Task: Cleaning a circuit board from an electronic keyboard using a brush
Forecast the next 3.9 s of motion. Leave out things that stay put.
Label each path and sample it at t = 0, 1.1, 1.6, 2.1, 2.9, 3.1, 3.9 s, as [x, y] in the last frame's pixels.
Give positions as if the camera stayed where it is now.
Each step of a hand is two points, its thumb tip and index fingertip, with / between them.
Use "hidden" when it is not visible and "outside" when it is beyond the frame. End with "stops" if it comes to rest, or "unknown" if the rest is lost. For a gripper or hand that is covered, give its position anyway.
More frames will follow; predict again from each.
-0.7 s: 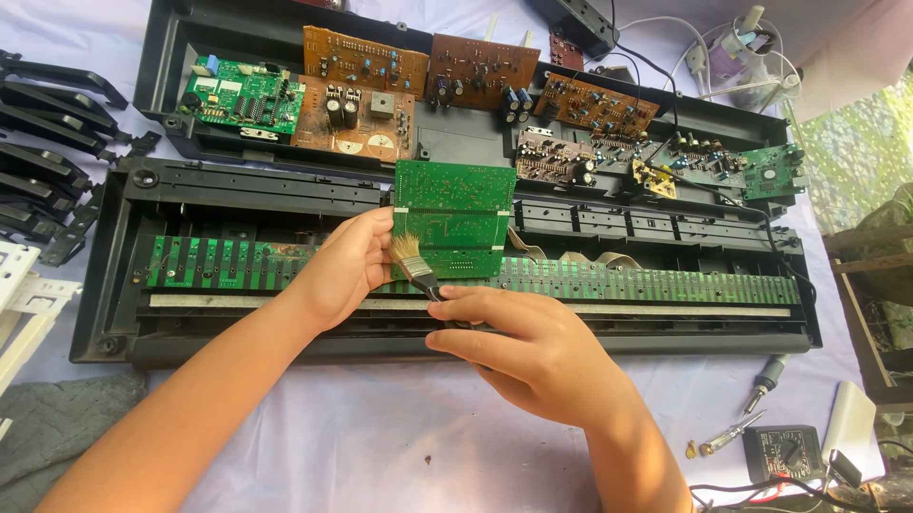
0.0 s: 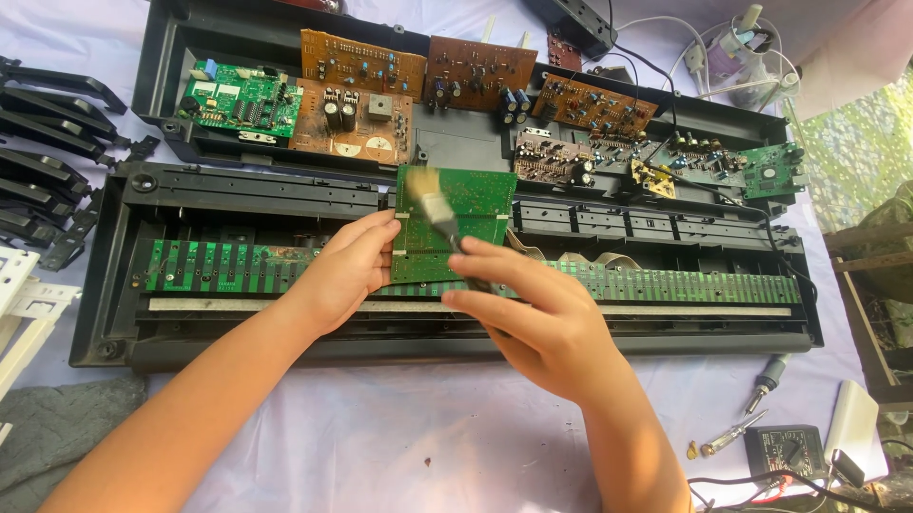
black-handled paintbrush: [445, 224] [431, 307] [453, 244] [506, 204] [529, 192] [496, 246] [505, 258]
left hand: [395, 224]/[410, 213] [391, 222]/[393, 209] [393, 222]/[394, 207] [394, 224]/[392, 208] [394, 223]/[390, 207] [393, 221]/[398, 205] [391, 221]/[389, 205]
right hand: [480, 299]/[452, 298] [463, 352]/[440, 344] [491, 314]/[458, 311] [542, 278]/[508, 272] [559, 262]/[524, 258] [515, 306]/[490, 297] [529, 314]/[504, 305]

